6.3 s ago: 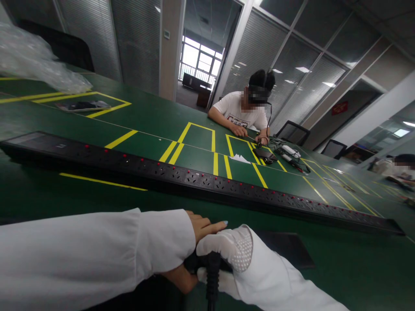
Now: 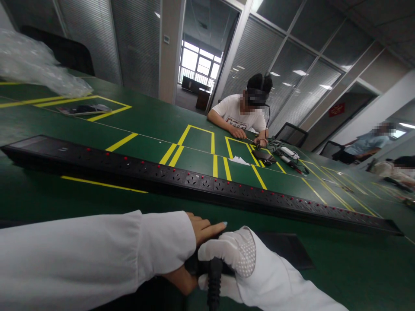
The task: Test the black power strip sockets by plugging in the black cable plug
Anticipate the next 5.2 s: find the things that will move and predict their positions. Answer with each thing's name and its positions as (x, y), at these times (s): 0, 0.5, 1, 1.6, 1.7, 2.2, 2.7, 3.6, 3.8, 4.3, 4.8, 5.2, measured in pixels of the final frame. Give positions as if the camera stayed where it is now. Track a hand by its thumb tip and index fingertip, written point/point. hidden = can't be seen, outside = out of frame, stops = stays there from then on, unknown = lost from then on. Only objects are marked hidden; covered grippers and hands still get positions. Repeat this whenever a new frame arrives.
black cable plug: (215, 267) (232, 231) (243, 233) (240, 259) (241, 259) (240, 262) (239, 260) stops
left hand: (210, 243)/(225, 223) (208, 235)/(213, 229) (202, 241)/(222, 222) (198, 237)/(227, 228) (198, 237)/(227, 229) (206, 238)/(229, 230) (215, 252)/(232, 224) (218, 250)/(235, 225) (217, 253)/(235, 225) (211, 250)/(235, 226) (218, 245)/(234, 227) (219, 238)/(234, 229)
right hand: (207, 287)/(200, 251) (226, 234)/(220, 216) (239, 229)/(233, 223) (231, 261)/(223, 238) (230, 262)/(222, 241) (226, 253)/(231, 240) (230, 270)/(223, 247) (232, 268)/(225, 238) (233, 268)/(227, 239) (232, 271)/(228, 244) (231, 271)/(226, 239) (232, 253)/(226, 241)

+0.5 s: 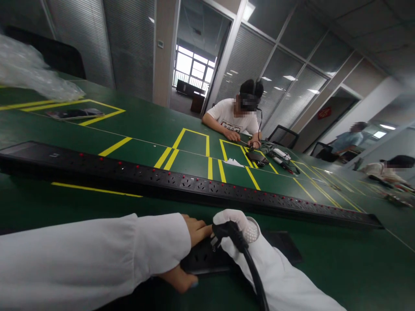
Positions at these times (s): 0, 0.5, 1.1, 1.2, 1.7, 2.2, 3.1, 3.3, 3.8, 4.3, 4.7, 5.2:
black cable plug: (225, 231) (236, 232) (234, 257) stops
left hand: (203, 237)/(209, 231) (197, 243)/(217, 224) (194, 239)/(222, 229) (193, 240)/(222, 230) (202, 240)/(224, 231) (210, 253)/(227, 226) (213, 252)/(229, 226) (213, 254)/(229, 226) (206, 252)/(230, 227) (213, 246)/(229, 228) (214, 239)/(228, 229) (214, 238)/(230, 229)
right hand: (219, 234)/(214, 217) (233, 229)/(227, 224) (225, 260)/(217, 239) (225, 262)/(217, 241) (221, 253)/(225, 241) (224, 269)/(218, 247) (226, 267)/(220, 238) (227, 266)/(221, 239) (226, 269)/(222, 243) (225, 269)/(220, 239) (226, 253)/(220, 242) (224, 264)/(222, 239)

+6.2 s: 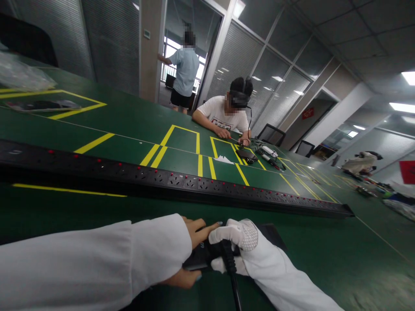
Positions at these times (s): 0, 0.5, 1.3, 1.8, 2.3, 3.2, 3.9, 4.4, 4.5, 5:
left hand: (201, 251)/(220, 223) (197, 242)/(219, 225) (200, 240)/(219, 226) (202, 243)/(220, 224) (195, 240)/(218, 225) (190, 245)/(220, 223) (200, 246)/(218, 226) (197, 243)/(218, 226) (198, 243)/(218, 226) (192, 243)/(220, 225)
right hand: (218, 270)/(212, 238) (219, 276)/(211, 238) (219, 273)/(212, 238) (220, 276)/(210, 237) (220, 276)/(210, 237) (226, 284)/(215, 242) (224, 279)/(215, 240) (225, 281)/(215, 240) (225, 282)/(215, 240) (220, 273)/(213, 241)

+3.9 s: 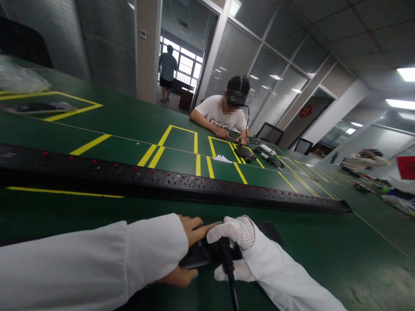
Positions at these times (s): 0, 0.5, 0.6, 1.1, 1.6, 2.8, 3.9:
black cable plug: (222, 245) (223, 246) (223, 246) (223, 247) (223, 246) (221, 242) (248, 221)
left hand: (198, 245)/(216, 224) (196, 242)/(216, 224) (196, 242)/(216, 224) (190, 242)/(218, 223) (190, 242)/(219, 223) (196, 245)/(213, 228) (192, 267)/(219, 222)
right hand: (221, 276)/(212, 239) (222, 278)/(212, 238) (222, 279)/(212, 238) (217, 270)/(211, 239) (219, 270)/(212, 239) (214, 249)/(210, 230) (246, 205)/(234, 214)

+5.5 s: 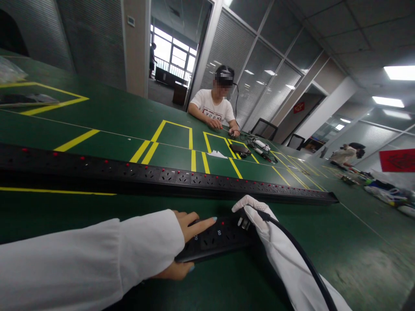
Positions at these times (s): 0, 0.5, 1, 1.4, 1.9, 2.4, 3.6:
black cable plug: hidden hidden hidden (236, 224) (232, 232) stops
left hand: (184, 259)/(214, 217) (184, 260)/(214, 216) (183, 259)/(215, 216) (183, 262)/(215, 217) (183, 260)/(215, 217) (202, 250)/(219, 217) (208, 264)/(225, 220)

